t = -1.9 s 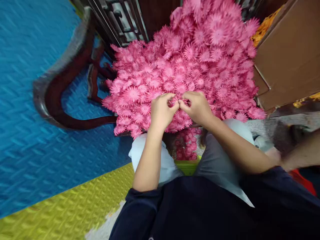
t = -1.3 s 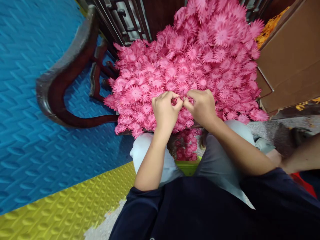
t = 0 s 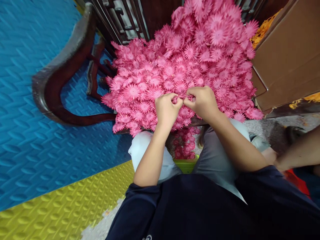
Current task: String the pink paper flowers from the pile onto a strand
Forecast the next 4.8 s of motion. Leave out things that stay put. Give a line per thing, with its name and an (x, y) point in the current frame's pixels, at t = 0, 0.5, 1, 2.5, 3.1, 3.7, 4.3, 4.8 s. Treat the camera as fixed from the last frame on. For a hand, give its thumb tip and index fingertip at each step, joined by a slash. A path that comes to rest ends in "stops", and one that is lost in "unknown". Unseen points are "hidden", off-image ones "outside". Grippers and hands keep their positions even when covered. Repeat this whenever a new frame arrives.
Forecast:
left hand: (178, 99)/(177, 106) (176, 97)/(178, 100) (179, 100)/(178, 105) (175, 96)/(172, 100) (177, 98)/(174, 102) stops

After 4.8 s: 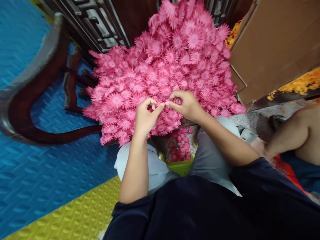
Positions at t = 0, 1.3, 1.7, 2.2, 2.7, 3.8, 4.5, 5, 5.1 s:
stack of pink paper flowers: hidden hidden hidden hidden hidden (177, 78) (154, 90) (152, 94) (153, 94)
left hand: (162, 105)/(158, 108) (164, 108)/(162, 112) (140, 97)/(144, 100) (140, 100)/(144, 103) (149, 100)/(150, 99) (148, 99)/(151, 98) (145, 96)/(147, 98) (145, 99)/(143, 97) (146, 100)/(145, 96)
right hand: (166, 103)/(169, 103) (236, 94)/(239, 87) (195, 100)/(195, 98) (191, 101)/(191, 100) (173, 72)/(166, 75) (178, 79)/(178, 74) (160, 90)/(159, 85) (155, 95)/(160, 99) (156, 94)/(160, 98)

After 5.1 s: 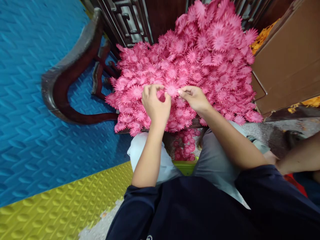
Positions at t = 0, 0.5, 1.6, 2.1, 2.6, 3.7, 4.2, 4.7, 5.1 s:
stack of pink paper flowers: (172, 90) (176, 91) (175, 92) (176, 92) (177, 90) (177, 91) (175, 93) (178, 90) (189, 81)
pink paper flower: hidden hidden hidden hidden hidden hidden hidden (170, 91) (125, 82)
left hand: (165, 95)/(165, 91) (177, 92)/(176, 93) (174, 93)/(175, 95) (178, 94)/(176, 94) (176, 92)/(177, 94) (175, 92)/(175, 95) (175, 94)/(177, 96) (161, 91)/(163, 96) (129, 87)/(134, 91)
right hand: (175, 91)/(178, 95) (179, 91)/(179, 93) (177, 93)/(176, 95) (178, 93)/(177, 95) (179, 88)/(180, 93) (178, 91)/(180, 93) (175, 95)/(178, 96) (184, 91)/(183, 94) (192, 85)/(192, 88)

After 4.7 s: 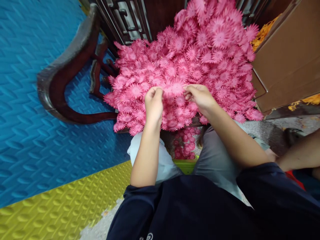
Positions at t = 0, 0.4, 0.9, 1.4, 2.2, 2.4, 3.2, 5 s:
stack of pink paper flowers: (178, 89) (188, 79) (180, 87) (180, 90) (178, 90) (179, 89) (176, 91) (184, 84)
pink paper flower: (169, 89) (123, 80) hidden hidden hidden hidden hidden hidden
left hand: (161, 90)/(162, 94) (127, 85)/(133, 90) (176, 90)/(176, 90) (180, 91)/(180, 92) (179, 95)/(180, 93) (178, 94)/(180, 93) (169, 90)/(172, 92) (150, 85)/(146, 80)
right hand: (183, 89)/(182, 92) (192, 83)/(191, 87) (184, 88)/(183, 87) (181, 91)/(182, 91) (180, 90)/(181, 93) (181, 88)/(183, 93) (178, 91)/(180, 92) (192, 86)/(190, 85)

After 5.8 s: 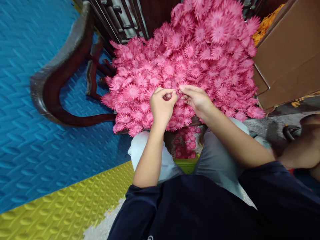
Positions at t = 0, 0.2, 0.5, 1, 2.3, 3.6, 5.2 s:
stack of pink paper flowers: (176, 89) (176, 89) (178, 89) (177, 89) (175, 90) (185, 80) (183, 82)
right hand: (180, 88)/(179, 88) (180, 88)/(180, 88) (181, 88)/(181, 88) (180, 90)/(180, 90) (176, 90)/(179, 94) (190, 81)/(191, 85) (191, 84)/(189, 83)

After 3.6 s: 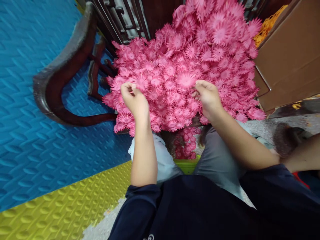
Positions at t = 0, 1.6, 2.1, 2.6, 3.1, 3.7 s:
stack of pink paper flowers: (187, 81) (185, 82) (180, 89) stops
right hand: (192, 82)/(193, 86) (193, 85)/(191, 84) (186, 90)/(184, 89) (181, 93)/(179, 93) stops

